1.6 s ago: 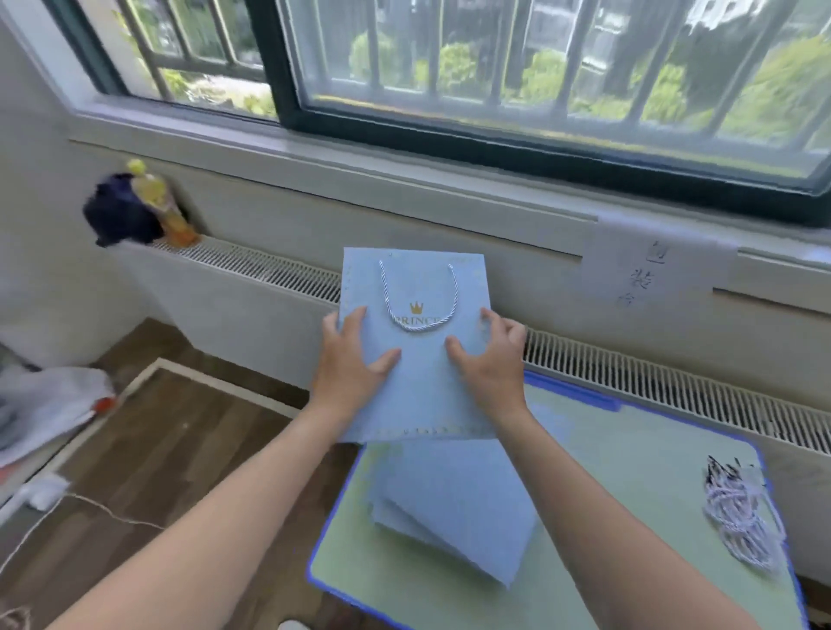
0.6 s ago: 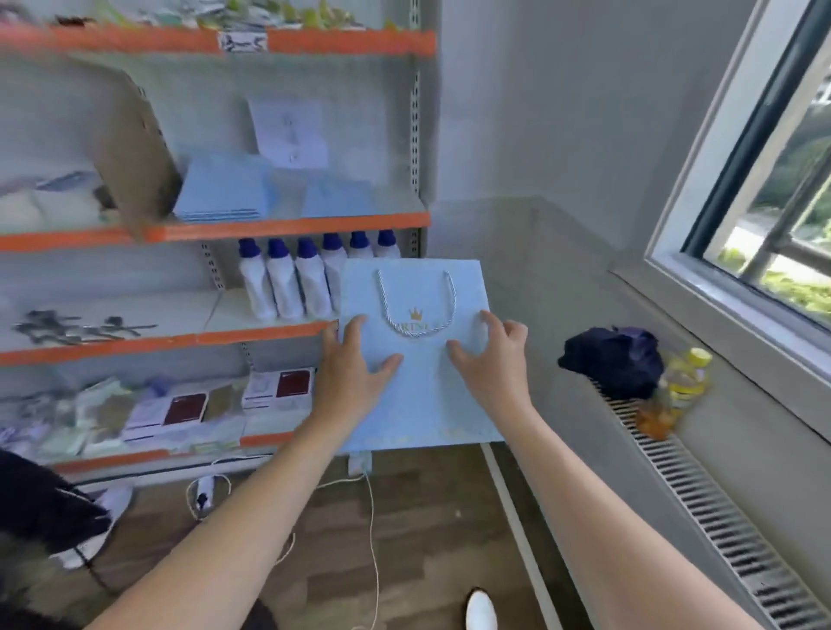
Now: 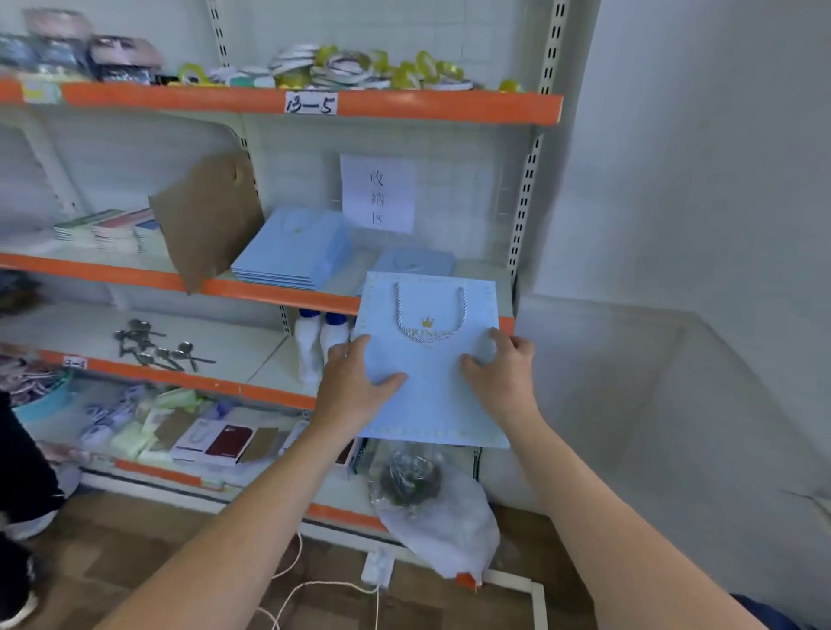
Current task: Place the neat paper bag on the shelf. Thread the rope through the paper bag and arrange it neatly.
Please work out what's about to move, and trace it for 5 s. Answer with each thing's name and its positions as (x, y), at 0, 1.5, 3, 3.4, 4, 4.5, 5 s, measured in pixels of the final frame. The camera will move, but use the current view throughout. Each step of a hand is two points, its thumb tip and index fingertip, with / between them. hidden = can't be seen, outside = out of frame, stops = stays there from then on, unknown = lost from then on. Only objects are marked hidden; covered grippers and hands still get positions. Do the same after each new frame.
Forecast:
light blue paper bag with rope handles: (428, 360) (412, 274) hidden hidden hidden hidden hidden
left hand: (404, 371)/(367, 332) (398, 275)/(383, 262) unknown
right hand: (468, 358)/(484, 335) (426, 279)/(440, 273) unknown

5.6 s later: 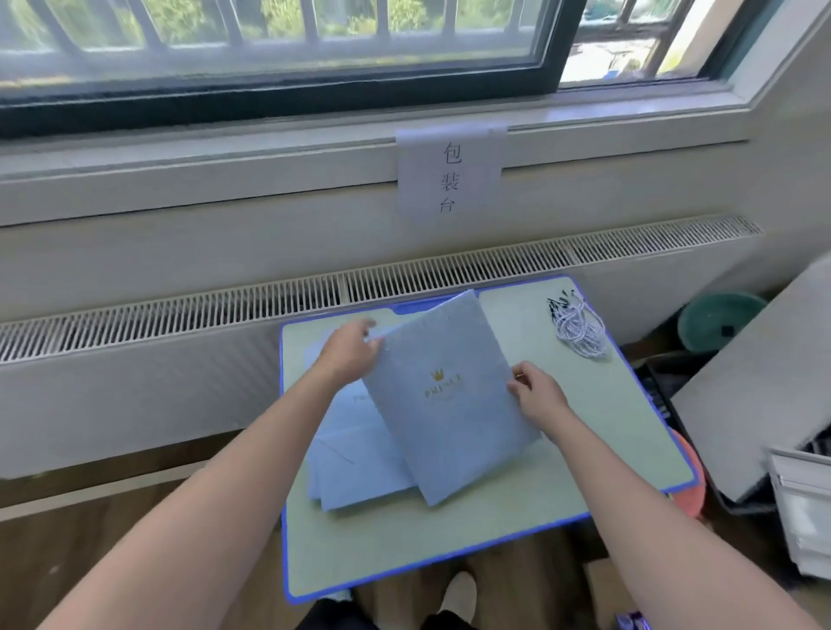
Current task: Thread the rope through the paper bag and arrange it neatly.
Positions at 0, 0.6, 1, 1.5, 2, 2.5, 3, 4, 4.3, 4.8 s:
light blue paper bag with crown logo: (449, 396) (454, 393) (445, 392) (438, 397) (441, 404) (439, 414) (431, 412) (436, 401) stops
white twisted handle rope: (368, 347) (403, 344) (403, 370) (451, 353) (449, 340) (452, 340) (444, 367) (462, 363) (442, 395) (447, 390)
left hand: (377, 340)/(378, 334) (403, 326)/(407, 331) (397, 316)/(397, 319) (388, 317)/(387, 323) (395, 320)/(396, 319) (413, 338)/(427, 321) (403, 325)/(403, 314) (410, 321)/(417, 317) (417, 323)/(434, 325) (420, 325)/(444, 324)
right hand: (511, 387)/(509, 386) (416, 338)/(426, 351) (417, 338)/(415, 343) (454, 341)/(449, 351) (477, 336)/(485, 333) (464, 330)/(476, 336) (489, 354)/(493, 362) (517, 314)/(512, 306) (453, 331)/(443, 324) (461, 328)/(454, 333)

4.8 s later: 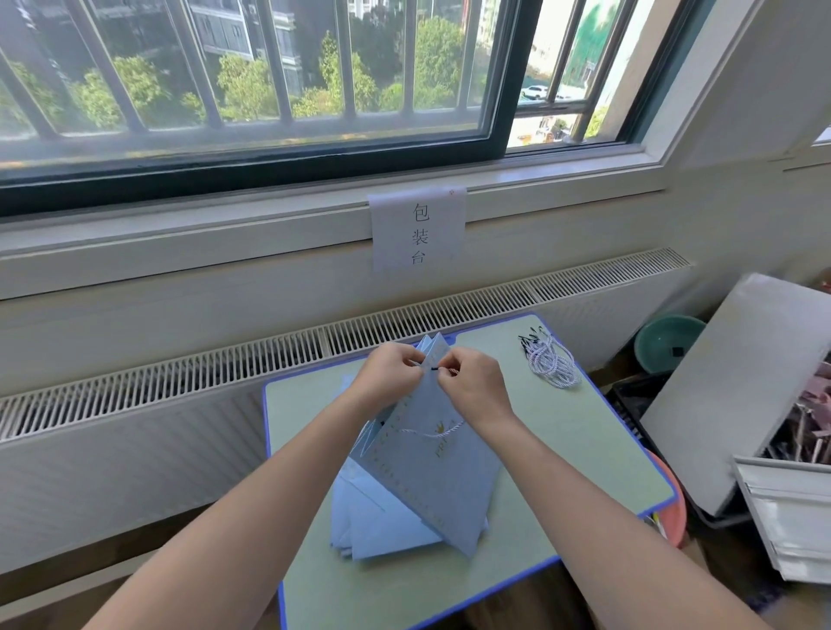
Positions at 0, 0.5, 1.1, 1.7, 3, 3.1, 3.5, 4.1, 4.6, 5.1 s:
light blue paper bag with crown logo: (431, 452) (446, 443) (470, 411) (489, 372) (439, 347) (433, 347) (405, 350) (386, 318) (389, 330) (414, 347)
white twisted handle rope: (439, 434) (452, 420) hidden hidden hidden hidden hidden hidden hidden hidden
white twisted handle rope: (333, 431) (333, 431) (333, 431) (333, 431) (462, 337) (455, 340) (430, 334) (400, 323) (400, 319) (408, 319)
left hand: (411, 373)/(433, 369) (410, 367)/(432, 373) (441, 344)/(438, 354) (417, 339)/(455, 344) (406, 309)/(407, 318) (396, 306)/(397, 314) (369, 318)/(370, 327) (339, 298)/(340, 310) (354, 307)/(355, 319) (384, 339)/(396, 341)
right hand: (449, 372)/(443, 377) (432, 368)/(432, 369) (481, 365)/(459, 354) (510, 332)/(482, 325) (456, 353)/(468, 364) (456, 362)/(469, 380) (451, 360)/(456, 384) (448, 384)/(451, 398) (427, 351)/(431, 353) (413, 360)/(405, 357)

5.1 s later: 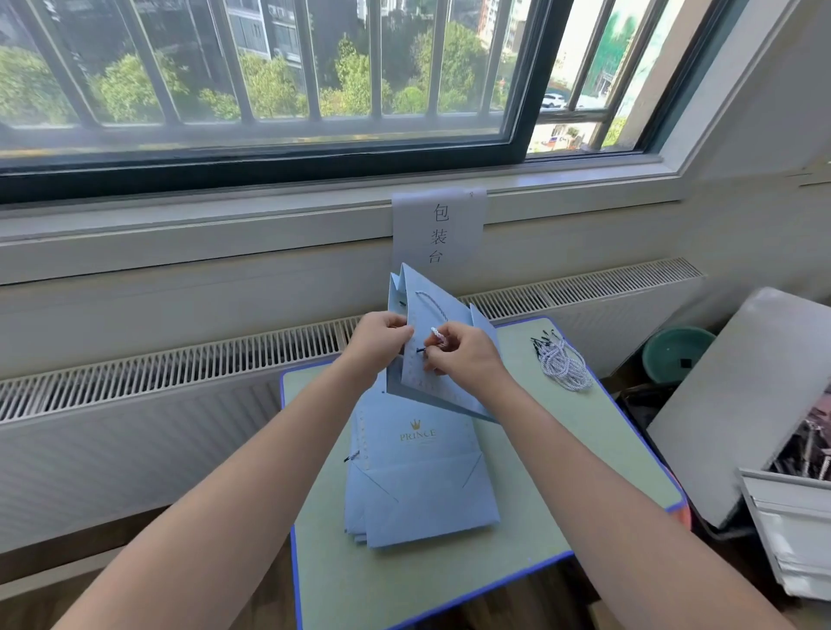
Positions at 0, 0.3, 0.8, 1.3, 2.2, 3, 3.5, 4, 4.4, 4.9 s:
light blue paper bag with crown logo: (435, 340) (432, 329) (419, 329) (436, 356) (442, 363) (485, 363) (497, 373) (523, 380) (532, 380) (554, 371)
white twisted handle rope: hidden hidden hidden hidden hidden hidden hidden hidden (495, 369) (547, 388)
white twisted handle rope: (435, 312) (438, 311) (433, 323) (463, 364) (456, 365) (557, 343) (575, 358) hidden hidden hidden
left hand: (407, 331)/(418, 334) (415, 332)/(424, 338) (409, 344)/(414, 345) (440, 368)/(446, 376) (417, 360)/(421, 334) (451, 340)/(473, 328) (471, 336)/(482, 317) (509, 343)/(514, 345) (472, 389)/(482, 400) (522, 331)/(517, 310)
right hand: (434, 353)/(427, 350) (438, 349)/(436, 350) (418, 365)/(426, 351) (449, 381)/(456, 380) (460, 377)/(451, 367) (542, 362)/(546, 356) (550, 371)/(550, 379) (532, 336)/(539, 347) (566, 345)/(572, 360) (580, 334)/(586, 355)

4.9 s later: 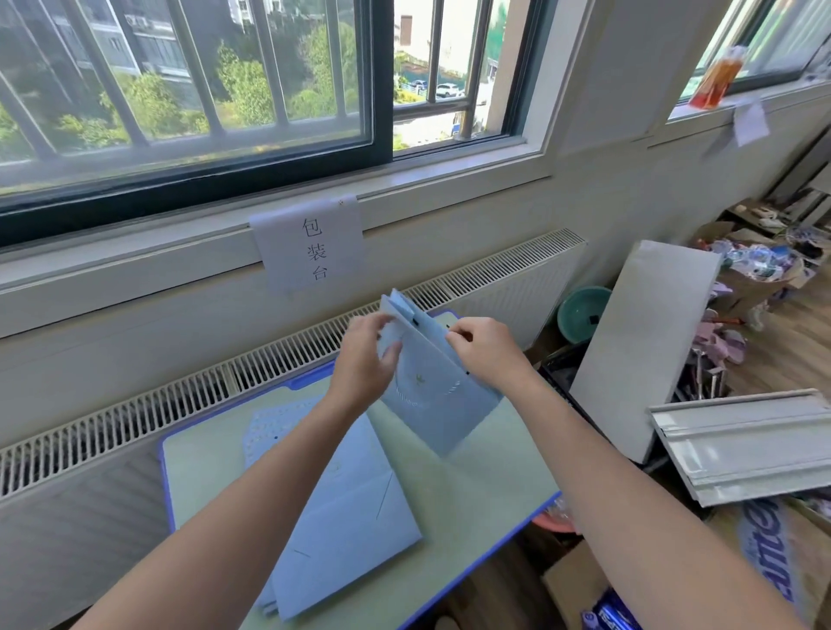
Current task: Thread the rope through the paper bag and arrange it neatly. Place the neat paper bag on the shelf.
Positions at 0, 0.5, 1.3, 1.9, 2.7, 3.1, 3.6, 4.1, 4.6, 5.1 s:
light blue paper bag with crown logo: (436, 377) (457, 413) (455, 466) (431, 464) (425, 455) (430, 448) (431, 456) (431, 393) (169, 414) hidden
white twisted handle rope: (426, 400) (462, 410) (449, 450) (412, 440) (428, 438) (428, 438) (428, 438) (414, 387) (156, 396) hidden
left hand: (398, 343)/(391, 321) (406, 347)/(410, 350) (378, 451)/(366, 415) (370, 458)/(361, 442) (410, 422)/(401, 410) (423, 457)/(409, 436) (431, 469)/(414, 448) (394, 396)/(369, 361) (101, 422)/(0, 417) unknown
right hand: (454, 334)/(463, 354) (480, 329)/(486, 330) (467, 382)/(466, 368) (422, 431)/(426, 406) (437, 433)/(432, 414) (448, 428)/(442, 415) (463, 438)/(479, 417) (470, 357)/(470, 362) (231, 331)/(241, 347) outside

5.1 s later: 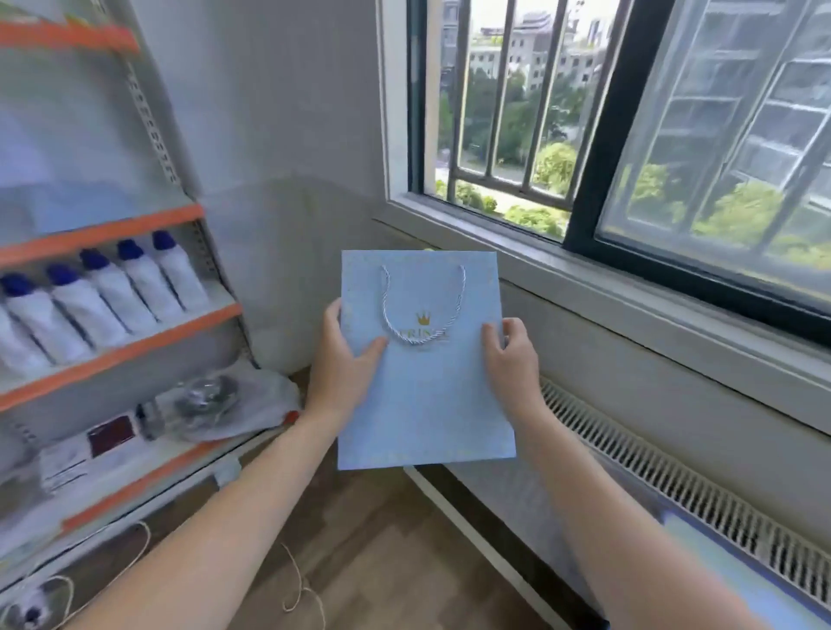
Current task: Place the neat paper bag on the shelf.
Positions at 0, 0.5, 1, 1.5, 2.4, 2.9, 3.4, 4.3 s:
light blue paper bag with crown logo: (425, 360) (229, 275) (172, 198) (113, 190) (64, 191) (63, 185) (63, 187) hidden
white twisted handle rope: (418, 342) (233, 273) (160, 202) (105, 190) (57, 186) (54, 179) (60, 177) hidden
left hand: (384, 335)/(349, 298) (199, 276)/(156, 258) (127, 218)/(82, 204) (89, 212)/(45, 206) (59, 211)/(25, 208) (57, 203)/(31, 199) (186, 190)/(173, 180) (473, 291)/(466, 287)
right hand: (491, 323)/(490, 338) (291, 243)/(299, 257) (206, 180)/(214, 187) (150, 179)/(150, 183) (94, 201)/(103, 193) (98, 195)/(104, 184) (205, 190)/(213, 182) (490, 304)/(507, 311)

